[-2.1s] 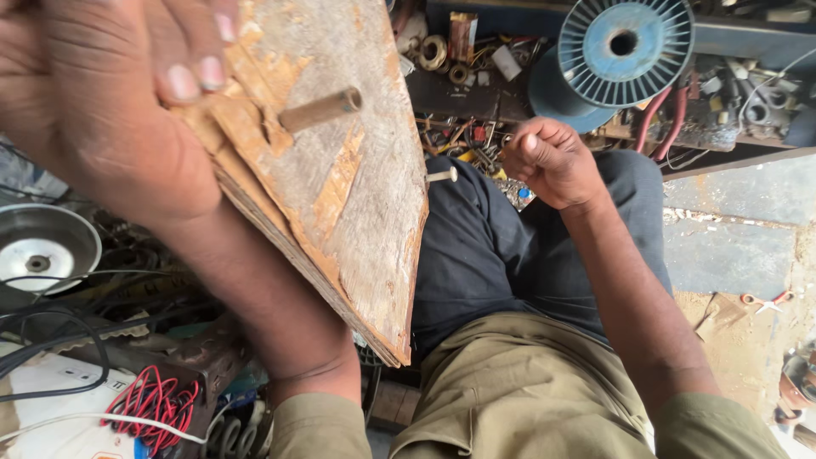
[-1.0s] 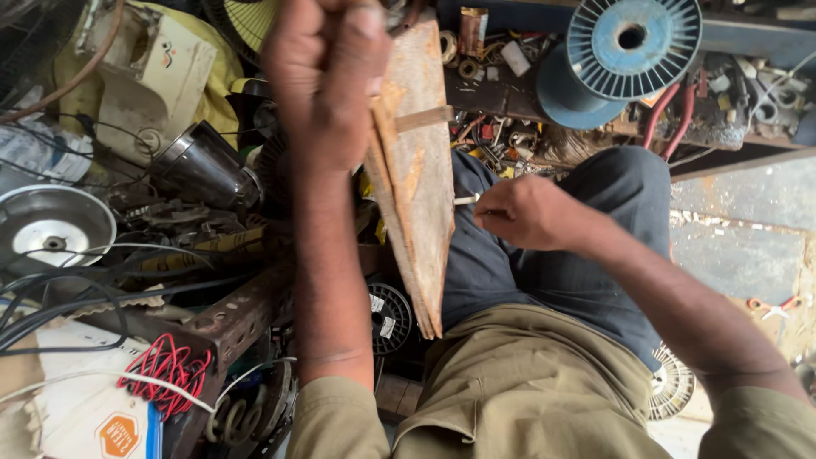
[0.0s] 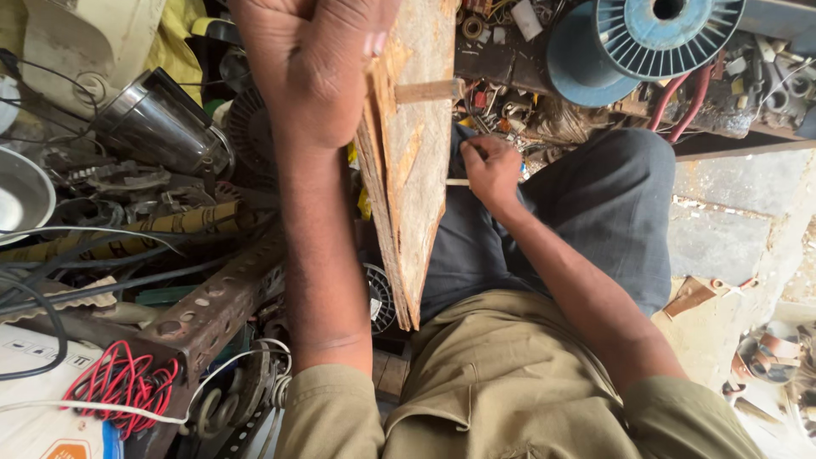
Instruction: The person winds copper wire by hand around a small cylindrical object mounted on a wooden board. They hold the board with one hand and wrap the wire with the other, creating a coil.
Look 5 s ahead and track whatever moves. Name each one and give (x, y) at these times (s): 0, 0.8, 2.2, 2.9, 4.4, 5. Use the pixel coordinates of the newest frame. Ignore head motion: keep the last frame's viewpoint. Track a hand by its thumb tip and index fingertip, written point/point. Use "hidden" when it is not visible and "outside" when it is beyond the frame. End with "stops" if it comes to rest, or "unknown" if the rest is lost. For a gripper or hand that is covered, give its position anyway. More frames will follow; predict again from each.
plywood board with two pegs: (408, 143) (382, 140) (393, 150) (409, 149) (394, 135) (405, 150)
left hand: outside/(369, 43) outside/(295, 18) outside/(342, 21) outside/(385, 19) outside/(345, 3) outside/(368, 8)
right hand: (467, 146)/(469, 146) (482, 172)/(487, 177) (473, 141)/(481, 138) (468, 89)/(464, 86) (479, 185)/(480, 175) (454, 59)/(461, 57)

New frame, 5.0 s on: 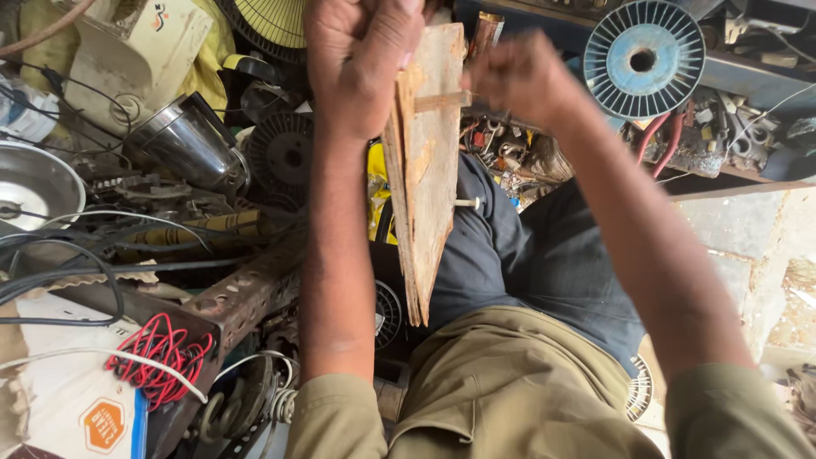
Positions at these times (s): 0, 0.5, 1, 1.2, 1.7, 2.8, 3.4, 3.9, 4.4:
plywood board with two pegs: (426, 163) (416, 161) (409, 163) (402, 156) (415, 158) (398, 153) (425, 165) (398, 154) (424, 166)
left hand: outside/(402, 44) (376, 15)/(379, 56) (366, 11)/(369, 59) (335, 28)/(345, 63) (369, 16)/(379, 57) (325, 23)/(330, 61) (399, 18)/(406, 56) (330, 23)/(335, 62) (399, 14)/(404, 54)
right hand: (464, 95)/(470, 93) (467, 261)/(464, 255) (476, 158)/(480, 157) (510, 188)/(505, 189) (471, 247)/(467, 239) (486, 195)/(486, 191) (444, 90)/(443, 84) (483, 206)/(483, 201) (436, 81)/(451, 80)

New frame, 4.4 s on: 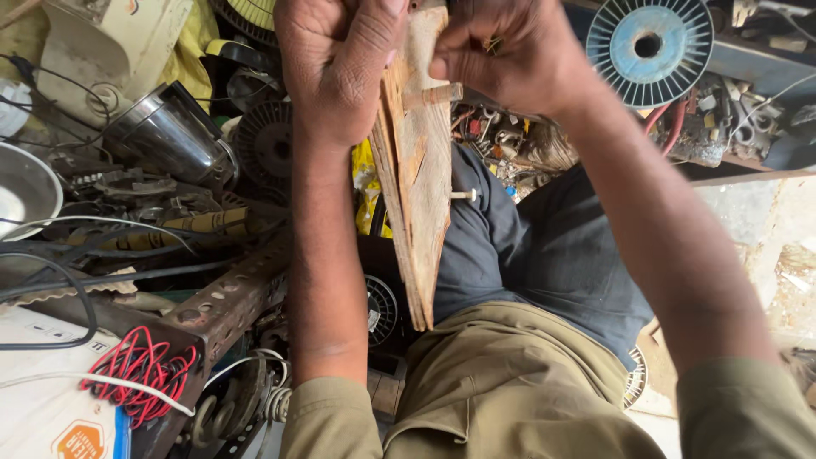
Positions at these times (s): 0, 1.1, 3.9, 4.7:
left hand: outside/(394, 38) (398, 3)/(400, 53) (399, 14)/(411, 48) unknown
right hand: (430, 66)/(446, 65) (462, 225)/(456, 227) (485, 190)/(468, 197) (464, 234)/(459, 224)

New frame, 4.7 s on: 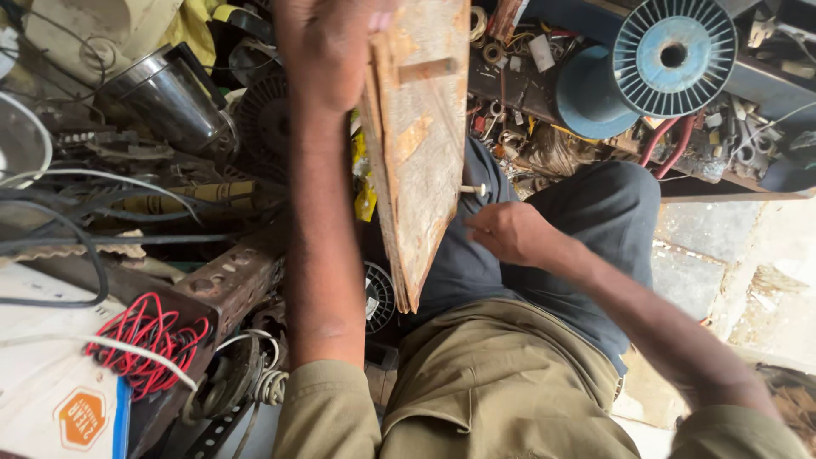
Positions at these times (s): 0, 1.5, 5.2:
right hand: (469, 229)/(464, 219) (480, 201)/(481, 198) (497, 88)/(500, 93)

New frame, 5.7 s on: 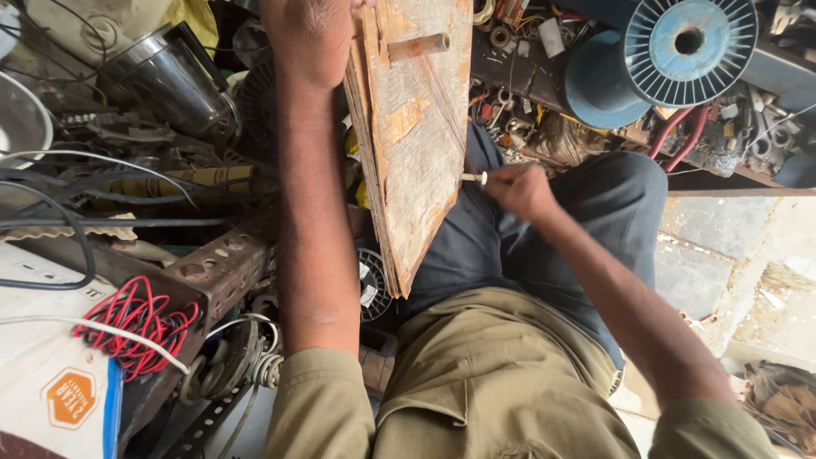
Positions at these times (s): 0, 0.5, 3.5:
thin copper wire: (441, 105) (457, 113) (434, 117)
right hand: (488, 186)/(485, 184) (460, 31)/(468, 33) (470, 222)/(475, 217)

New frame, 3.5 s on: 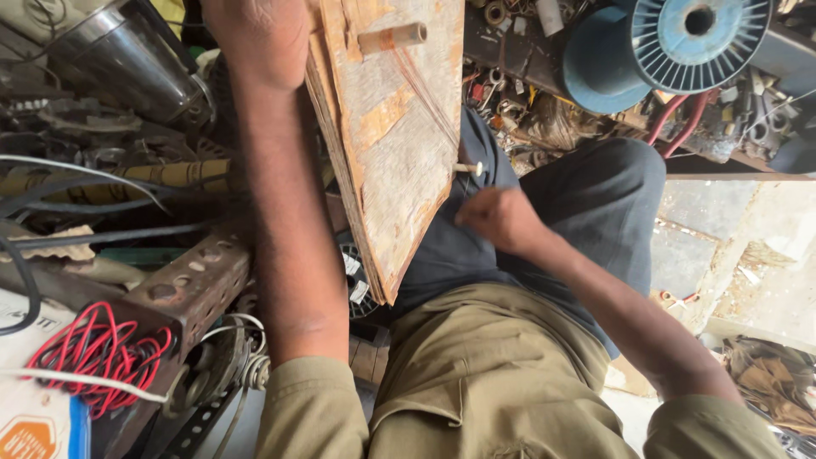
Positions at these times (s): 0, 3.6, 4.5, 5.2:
plywood board with two pegs: hidden (427, 136) (427, 132) (411, 123)
thin copper wire: (427, 97) (454, 110) hidden (430, 102)
right hand: (465, 210)/(470, 203) (463, 41)/(471, 46) unknown

